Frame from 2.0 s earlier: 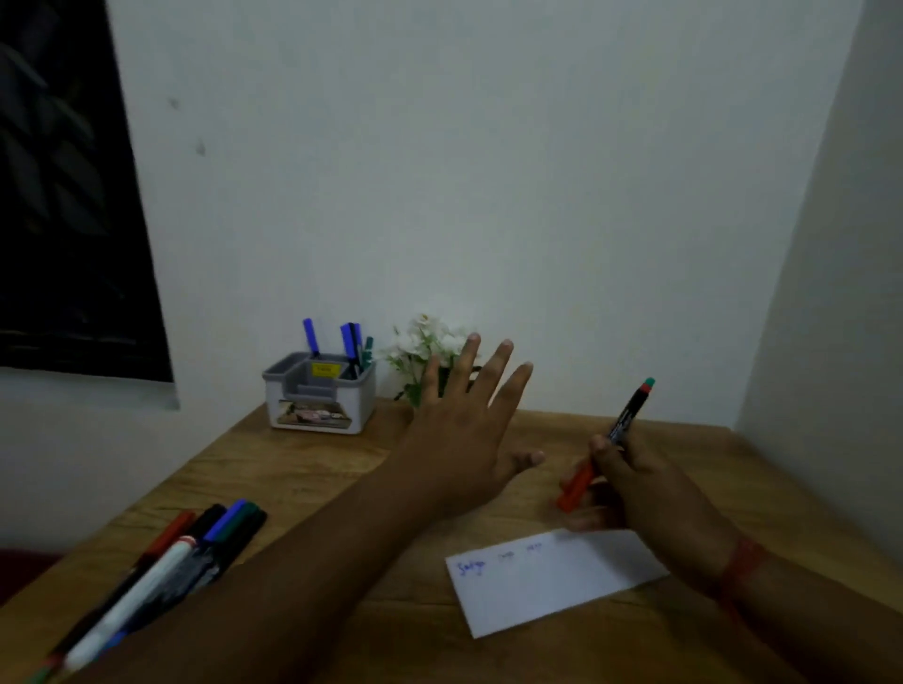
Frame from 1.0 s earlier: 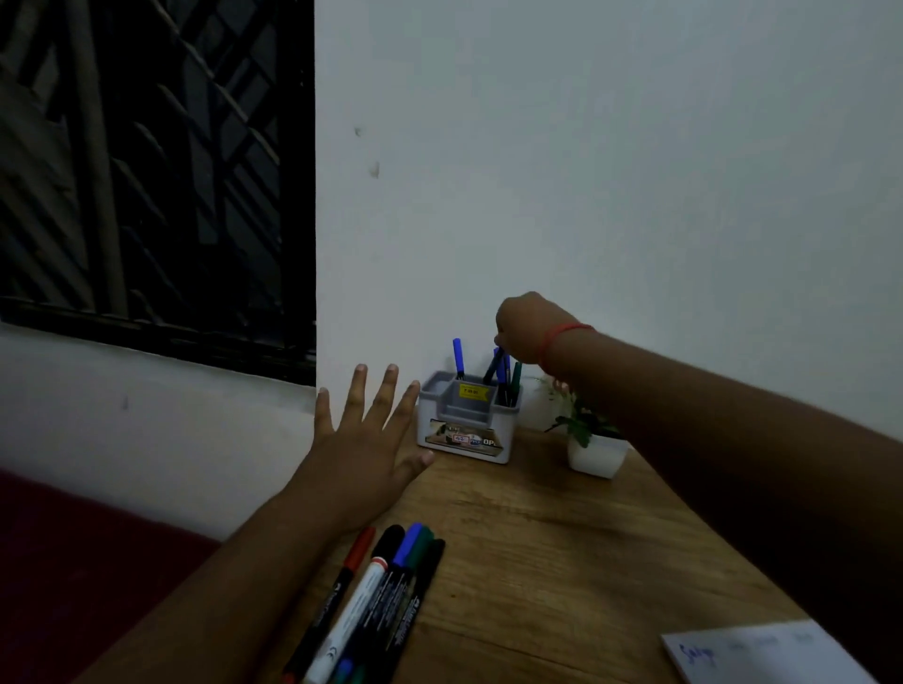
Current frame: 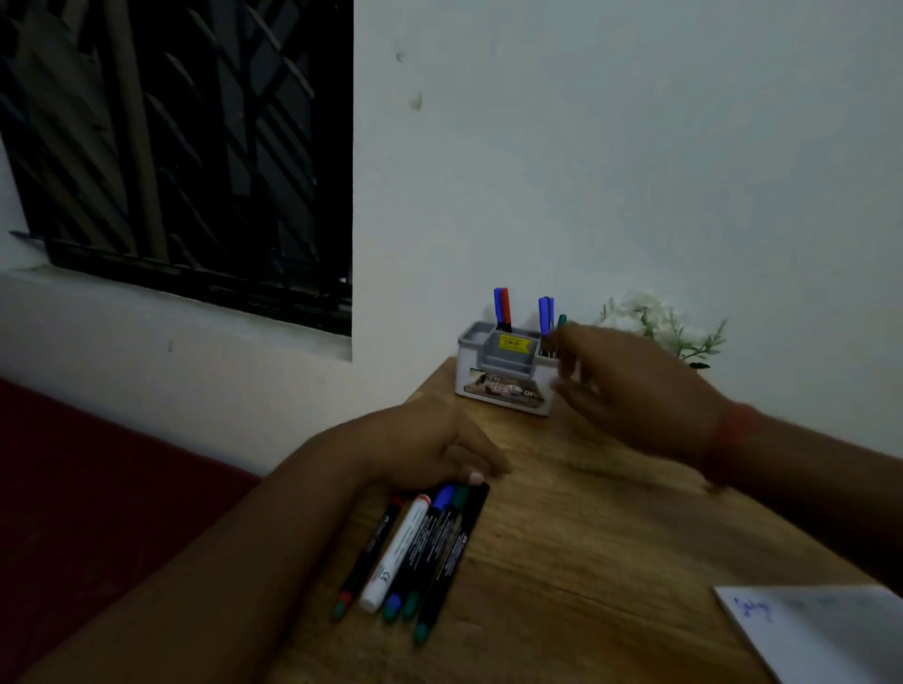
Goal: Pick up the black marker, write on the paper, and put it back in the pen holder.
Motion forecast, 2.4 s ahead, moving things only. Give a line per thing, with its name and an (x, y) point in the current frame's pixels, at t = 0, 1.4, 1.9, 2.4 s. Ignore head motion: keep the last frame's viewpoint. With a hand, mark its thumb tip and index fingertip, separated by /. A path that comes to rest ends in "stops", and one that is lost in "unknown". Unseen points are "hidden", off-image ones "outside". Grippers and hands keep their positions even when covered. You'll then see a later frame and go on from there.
black marker: (451, 561) (811, 554) outside outside
black marker cap: (476, 499) (690, 491) (840, 527) (734, 467)
left hand: (484, 475)/(514, 461) (701, 491)/(724, 490) (841, 498)/(872, 550) (740, 441)/(742, 474)
right hand: (554, 380)/(544, 354) (868, 624)/(852, 556) outside outside

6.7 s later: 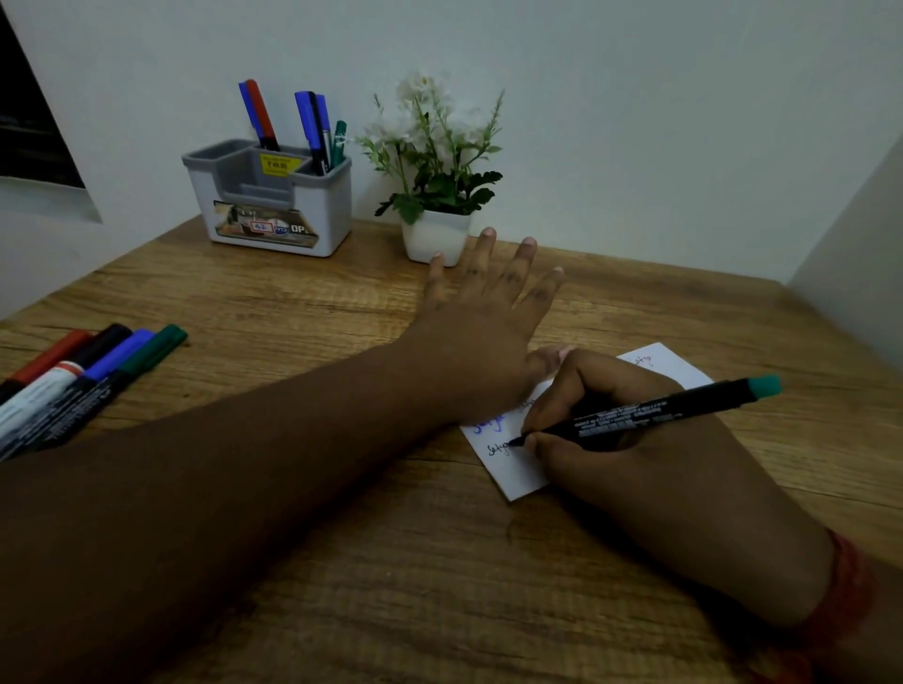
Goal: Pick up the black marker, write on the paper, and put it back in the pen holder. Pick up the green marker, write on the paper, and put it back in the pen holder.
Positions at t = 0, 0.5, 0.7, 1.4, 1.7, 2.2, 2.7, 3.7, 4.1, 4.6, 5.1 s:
black marker: (646, 413) (802, 300) (833, 286) (720, 321) (716, 330) (691, 334) (685, 338) (540, 254) (313, 104) (287, 117) (268, 125)
black marker cap: hidden hidden (526, 327) (531, 316) (556, 313) (576, 325) (594, 331) (537, 339) (431, 248) (333, 164) (260, 102)
left hand: (567, 342)/(557, 260) (574, 356)/(575, 269) (562, 327)/(558, 247) (513, 310)/(525, 308) (533, 308)/(546, 309) (558, 320)/(572, 319) (577, 326)/(588, 333) (328, 192)/(298, 69) (156, 192)/(122, 89) (189, 214)/(150, 116) (208, 260)/(213, 186)
right hand: (512, 479)/(527, 463) (674, 297)/(688, 297) (703, 285)/(722, 275) (662, 313)/(655, 306) (656, 320)/(646, 318) (649, 328)/(648, 323) (629, 336)/(641, 333) (519, 308)/(517, 293) (330, 99)/(337, 116) (284, 64)/(283, 57) (270, 38)/outside

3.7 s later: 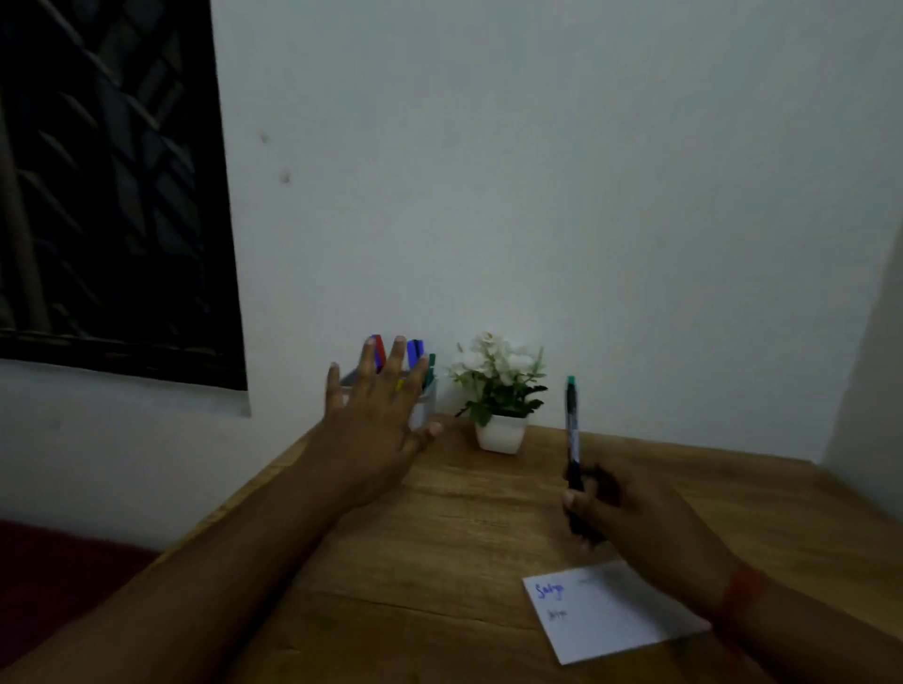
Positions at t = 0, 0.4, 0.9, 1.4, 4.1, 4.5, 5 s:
black marker: (574, 454) (419, 356) (396, 354) (382, 358) stops
green marker: (285, 564) (285, 564) (285, 564) (285, 564) (673, 573) (651, 581) (707, 550)
black marker cap: (578, 519) (497, 448) (428, 388) (380, 346) stops
green marker cap: (313, 527) (313, 527) (313, 527) (313, 527) (598, 513) stops
left hand: (437, 421)/(421, 352) (339, 424)/(323, 364) (344, 430)/(328, 371) (348, 457)/(353, 406) (580, 511)/(585, 499) (597, 501)/(587, 444) (609, 516)/(589, 446)
right hand: (563, 496)/(560, 484) (432, 356)/(433, 362) (398, 327)/(397, 323) (392, 316)/(374, 287) (616, 561)/(609, 561) (623, 639)/(590, 552) (658, 502)/(602, 549)

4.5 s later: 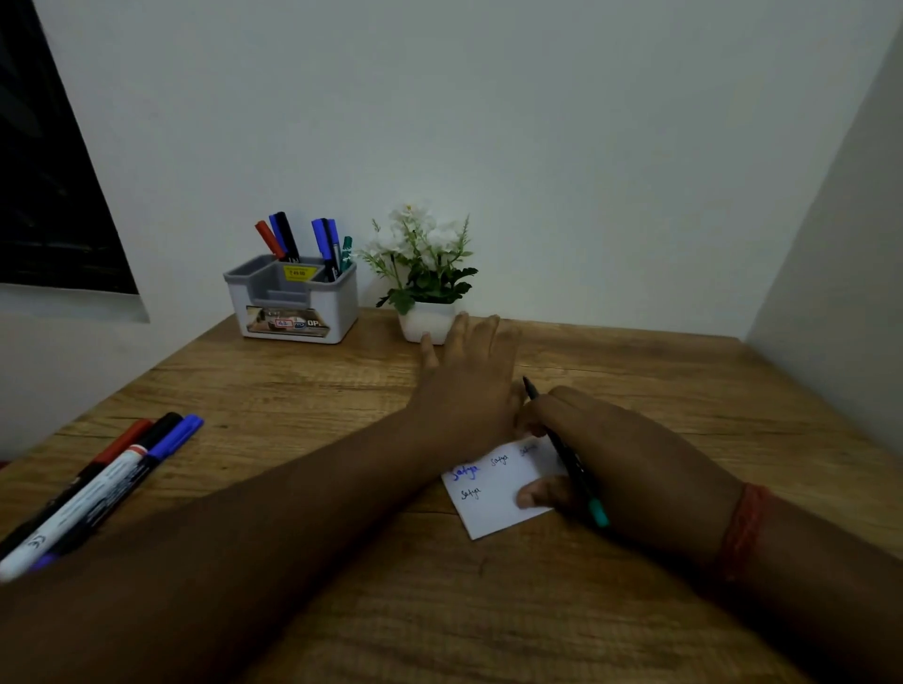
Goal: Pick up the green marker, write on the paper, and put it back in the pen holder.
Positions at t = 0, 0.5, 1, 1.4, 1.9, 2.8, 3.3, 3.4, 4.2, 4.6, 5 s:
green marker: (564, 451) (625, 417) (615, 451) (629, 448) (619, 450) (625, 441) (628, 443) (629, 438) (685, 389) (717, 363) (680, 383)
left hand: (521, 381)/(515, 324) (533, 395)/(517, 326) (533, 375)/(521, 321) (545, 387)/(534, 331) (550, 389)/(540, 328) (548, 390)/(541, 326) (549, 390)/(543, 323) (550, 390)/(544, 322) (557, 396)/(554, 325) (548, 384)/(551, 317) (510, 391)/(503, 379)
right hand: (522, 508)/(504, 429) (568, 368)/(509, 423) (522, 475)/(520, 471) (534, 476)/(535, 474) (527, 483)/(532, 478) (535, 478)/(538, 476) (537, 480)/(543, 478) (540, 471)/(545, 472) (584, 400)/(589, 402) (623, 365)/(628, 368) (609, 375)/(611, 366)

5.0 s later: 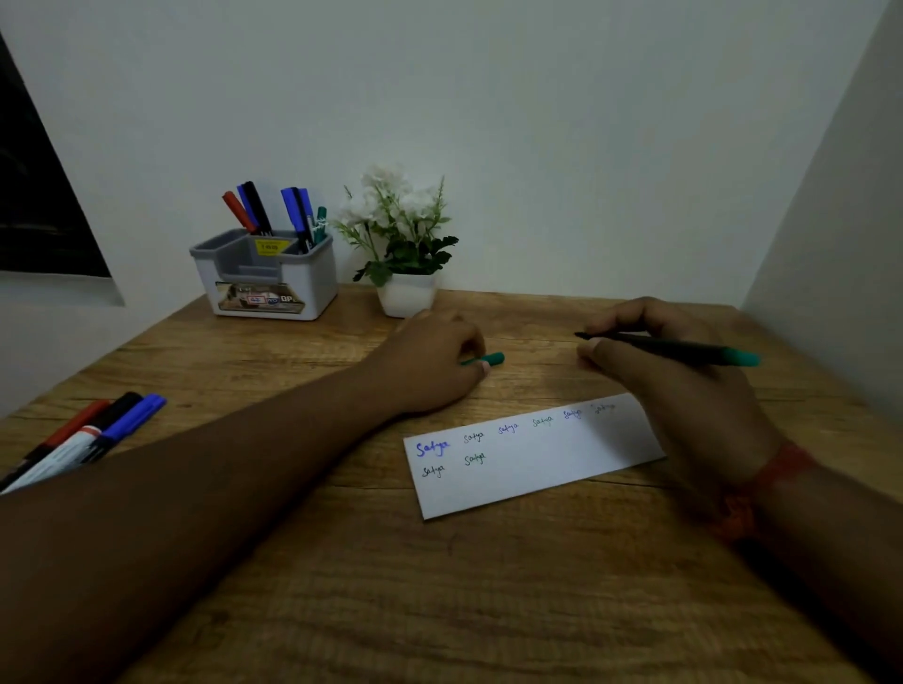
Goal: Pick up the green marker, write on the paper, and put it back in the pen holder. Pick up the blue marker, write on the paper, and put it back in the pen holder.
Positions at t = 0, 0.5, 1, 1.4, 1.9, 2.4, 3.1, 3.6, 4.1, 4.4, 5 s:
green marker: (666, 348) (653, 347) (647, 353) (636, 350) (634, 338) (612, 300) (275, 190) (190, 217) (203, 224) (197, 221) (205, 232)
green marker cap: (487, 360) (531, 351) (533, 352) (546, 354) (561, 353) (563, 353) hidden hidden hidden (190, 203) (200, 218)
left hand: (491, 364)/(484, 352) (516, 349)/(533, 343) (519, 351)/(534, 345) (530, 351)/(544, 344) (556, 349)/(566, 352) (473, 288)/(457, 201) (166, 279)/(129, 203) (156, 281)/(117, 216) (164, 287)/(123, 222) (161, 291)/(139, 233) (137, 409)/(173, 406)
right hand: (590, 342)/(591, 331) (586, 343)/(580, 340) (580, 348)/(578, 346) (570, 348)/(582, 347) (575, 323)/(579, 352) (579, 311)/(569, 323) (292, 188)/(301, 192) (221, 196)/(213, 187) (209, 192)/(204, 194) (205, 209)/(180, 192) (209, 264)/(204, 230)

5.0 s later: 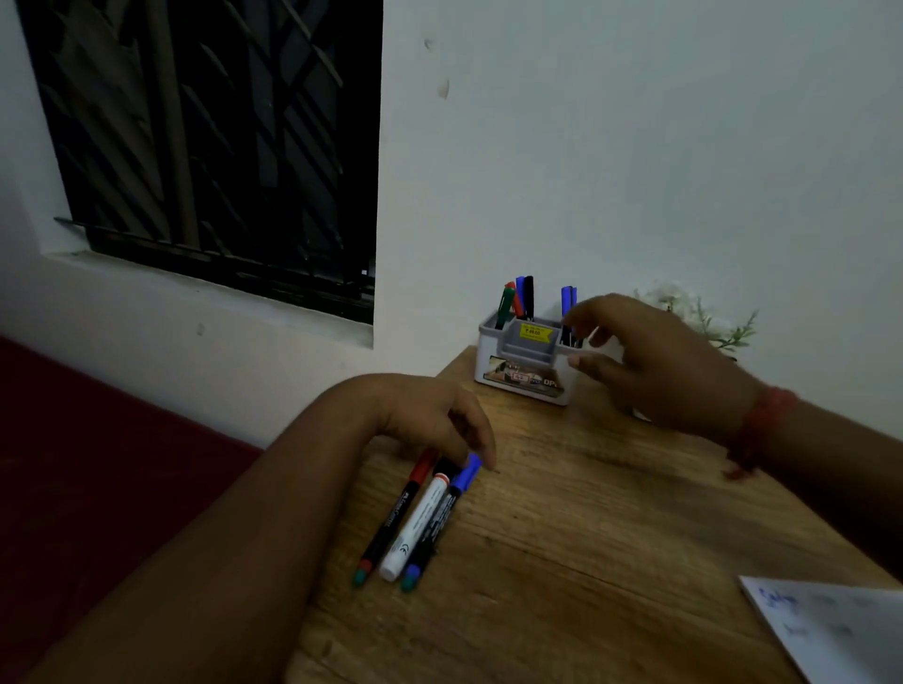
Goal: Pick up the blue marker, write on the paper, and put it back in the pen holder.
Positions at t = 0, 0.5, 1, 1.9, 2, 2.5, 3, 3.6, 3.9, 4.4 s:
blue marker: (440, 520) (490, 533) (574, 500) outside outside outside outside outside outside outside
blue marker cap: (467, 472) (483, 480) (524, 473) outside outside outside (869, 505) (890, 535) stops
left hand: (470, 459)/(497, 464) (500, 466)/(503, 465) (515, 475)/(511, 462) (876, 497)/(876, 519) (870, 498)/(868, 529) (856, 498)/(840, 524) (800, 485)/(787, 491) (840, 512)/(803, 448) (868, 539)/(832, 461) (881, 541)/(832, 447)
right hand: (572, 356)/(563, 325) (689, 460)/(650, 413) (843, 523)/(763, 459) outside outside outside outside (878, 581)/(874, 517) outside outside

